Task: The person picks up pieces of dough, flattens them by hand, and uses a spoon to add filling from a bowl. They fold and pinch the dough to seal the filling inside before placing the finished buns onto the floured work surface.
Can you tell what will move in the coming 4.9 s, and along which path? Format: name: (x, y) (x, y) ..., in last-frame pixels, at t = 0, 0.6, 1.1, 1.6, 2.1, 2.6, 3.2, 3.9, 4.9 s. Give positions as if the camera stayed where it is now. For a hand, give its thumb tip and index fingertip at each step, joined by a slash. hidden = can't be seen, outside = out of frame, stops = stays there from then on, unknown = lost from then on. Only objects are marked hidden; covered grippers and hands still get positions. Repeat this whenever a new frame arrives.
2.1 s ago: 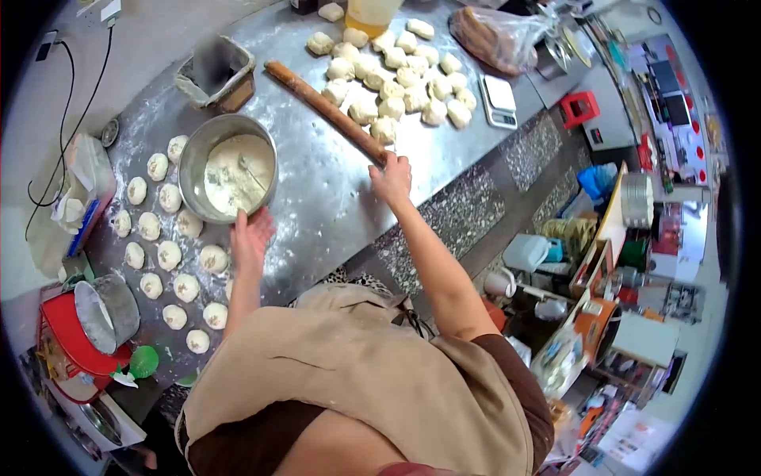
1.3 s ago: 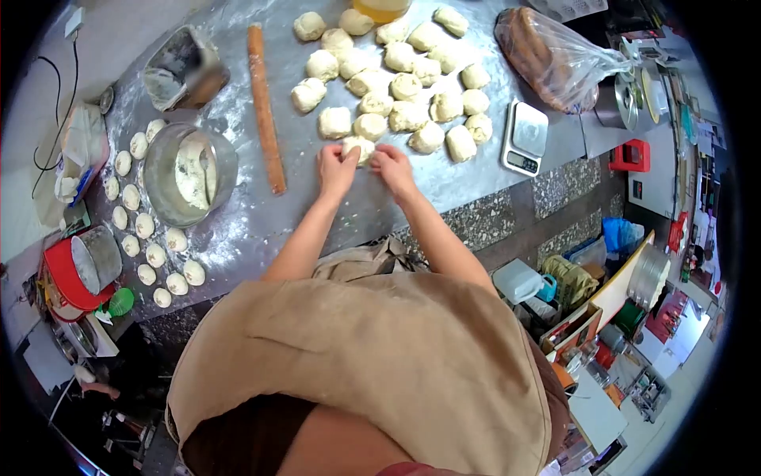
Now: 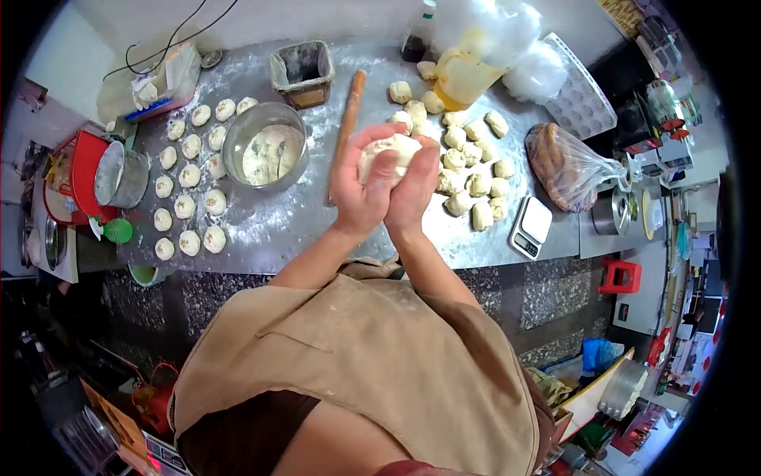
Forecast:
piece of dough: (390, 157) (380, 138) (385, 150) (388, 157) (391, 152) (399, 140) (385, 136) (389, 139) (387, 126)
left hand: (391, 153)/(390, 131) (372, 121)/(376, 105) (393, 177)/(402, 127) (407, 172)/(407, 135) (404, 149)/(403, 129) (389, 121)/(392, 107) (387, 132)/(388, 110) (384, 121)/(390, 102) (380, 125)/(382, 106)
right hand: (431, 147)/(406, 141) (400, 137)/(399, 126) (391, 171)/(392, 155) (411, 159)/(412, 140) (406, 150)/(422, 113) (416, 126)/(423, 107) (409, 134)/(406, 119) (405, 134)/(401, 121) (401, 119)/(403, 104)

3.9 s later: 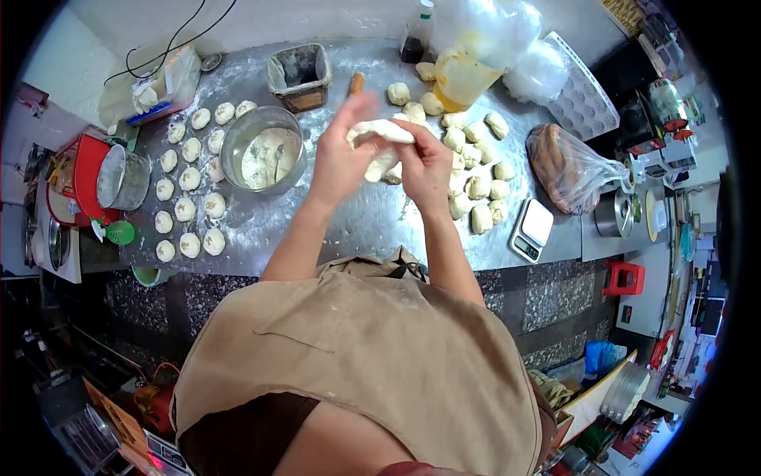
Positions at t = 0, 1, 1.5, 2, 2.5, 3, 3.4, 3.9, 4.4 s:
piece of dough: (380, 144) (378, 130) (372, 146) (359, 149) (366, 146) (356, 141) (345, 152) (310, 151) (204, 194)
left hand: (375, 125)/(380, 106) (371, 129)/(373, 110) (364, 134)/(367, 112) (343, 149)/(343, 123) (368, 148)/(368, 131) (352, 134)/(347, 119) (340, 137)/(344, 125) (303, 149)/(300, 138) (201, 192)/(199, 184)
right hand: (396, 138)/(393, 125) (391, 123)/(393, 108) (381, 142)/(378, 140) (384, 144)/(382, 136) (381, 152)/(381, 136) (380, 132)/(374, 118) (358, 148)/(356, 145) (320, 153)/(325, 152) (269, 159)/(266, 159)

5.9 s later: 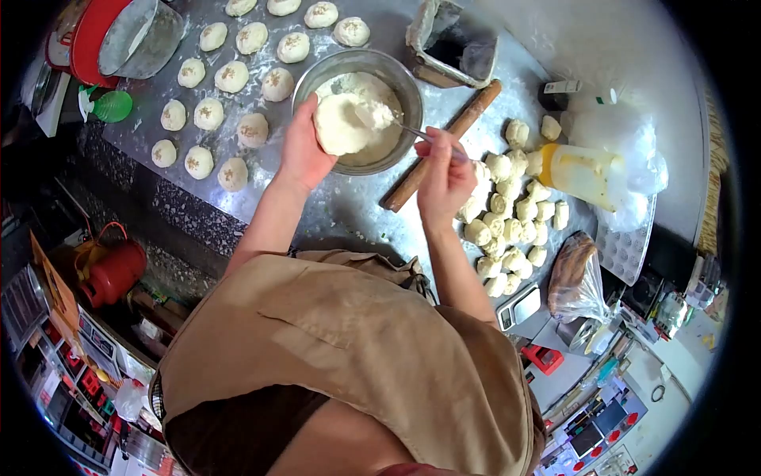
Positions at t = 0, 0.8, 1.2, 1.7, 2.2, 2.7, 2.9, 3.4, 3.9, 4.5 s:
metal spoon: (411, 131) (375, 133) (380, 130) (390, 150) (382, 135) stops
piece of dough: (342, 124) (349, 117) (348, 119) (352, 142) (368, 179) (405, 238) (428, 250) (445, 266) (470, 262) (470, 279)
left hand: (312, 95)/(344, 90) (313, 88)/(347, 82) (313, 94)/(345, 87) (332, 112)/(357, 110) (383, 173)/(395, 155) (418, 247)/(442, 228) (438, 255)/(453, 237) (454, 256)/(473, 240) (472, 268)/(480, 246) (466, 270)/(484, 252)
right hand: (441, 138)/(429, 132) (388, 181)/(394, 164) (390, 182)/(395, 168) (411, 145)/(408, 122) (399, 182)/(403, 167) (432, 246)/(437, 242) (446, 259)/(455, 254) (459, 280)/(471, 279) (470, 280)/(484, 278) (480, 297)/(492, 297)

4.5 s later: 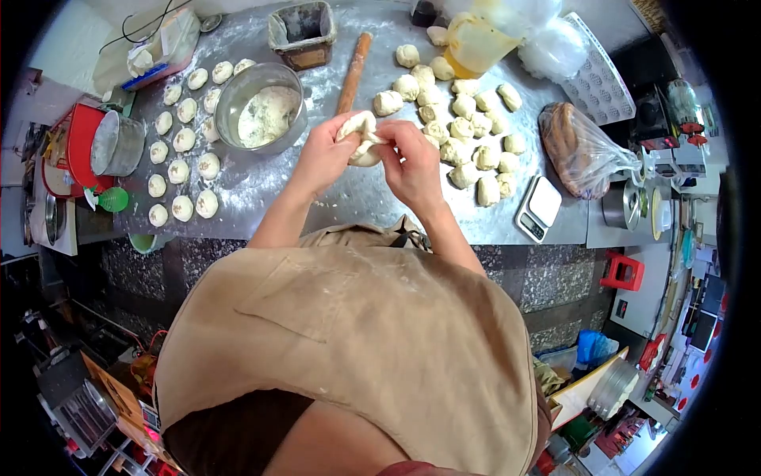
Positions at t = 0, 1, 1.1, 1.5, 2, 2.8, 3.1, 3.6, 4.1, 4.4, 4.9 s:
piece of dough: (361, 138) (374, 142) (374, 145) (405, 138) (400, 166) (396, 151) (392, 173) (364, 184) (295, 189) (280, 190) (256, 192)
left hand: (357, 136)/(368, 116) (408, 181)/(403, 105) (411, 178)/(416, 105) (434, 156)/(409, 126) (426, 156)/(417, 146) (401, 151)/(365, 78) (397, 150)/(396, 113) (360, 187)/(364, 166) (280, 184)/(276, 162) (204, 226)/(201, 223) (212, 220)/(209, 211)
right hand: (382, 146)/(386, 134) (390, 159)/(388, 138) (387, 158)/(385, 131) (425, 116)/(390, 103) (426, 116)/(388, 111) (414, 125)/(382, 109) (415, 133)/(366, 116) (368, 154)/(341, 151) (290, 167)/(280, 172) (222, 189)/(221, 182) (227, 196)/(219, 175)

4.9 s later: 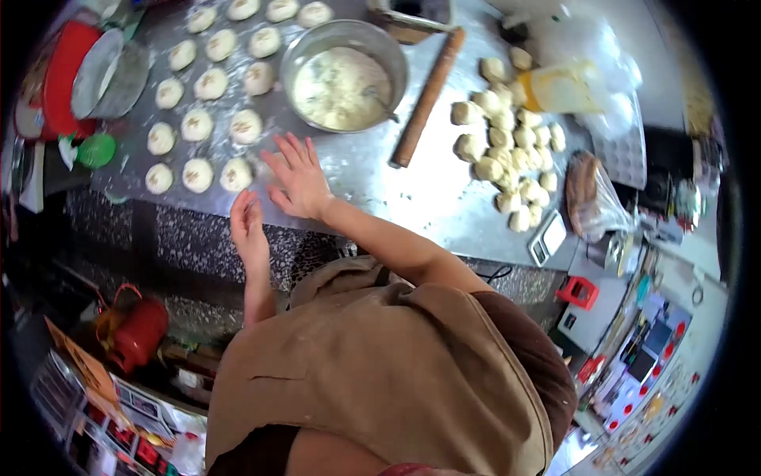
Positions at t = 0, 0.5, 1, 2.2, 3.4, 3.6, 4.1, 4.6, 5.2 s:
piece of dough: (324, 183) (291, 178) stops
piece of dough: (471, 146) (469, 148) (539, 201) (605, 250) (594, 218) (587, 216) (596, 223) (593, 201) (579, 192)
left hand: (254, 205)/(247, 191) (383, 190)/(384, 180) (545, 223)/(531, 158) (635, 275)/(640, 221) (576, 222)/(595, 189) (573, 228)/(590, 190) (616, 236)/(616, 201) (611, 200)/(609, 173) (573, 187)/(577, 169)
right hand: (279, 178)/(275, 149) (469, 148)/(477, 139) (535, 203)/(547, 171) (617, 220)/(597, 202) (588, 233)/(613, 208) (586, 226)/(607, 214) (589, 223)/(593, 194) (583, 197)/(592, 174) (590, 197)/(594, 176)

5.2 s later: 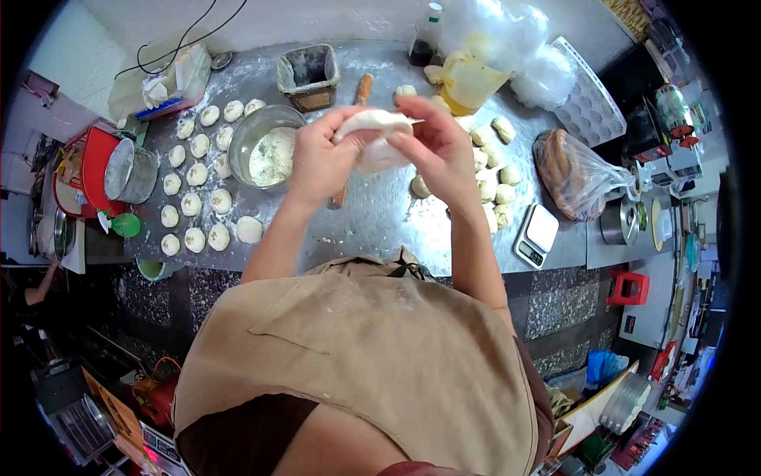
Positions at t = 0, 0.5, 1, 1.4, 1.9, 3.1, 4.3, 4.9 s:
piece of dough: (375, 134) (377, 120) (375, 128) (366, 131) (366, 104) (359, 119) (317, 137) (230, 179)
left hand: (375, 135)/(374, 119) (378, 117)/(367, 100) (369, 109)/(370, 97) (366, 121)/(366, 100) (365, 107)/(360, 86) (363, 117)/(357, 100) (315, 130)/(314, 120) (215, 180)/(221, 172)
right hand: (394, 132)/(394, 113) (403, 119)/(399, 109) (393, 123)/(393, 110) (380, 131)/(383, 114) (386, 102)/(386, 94) (380, 121)/(381, 105) (335, 139)/(334, 134) (279, 158)/(278, 148)

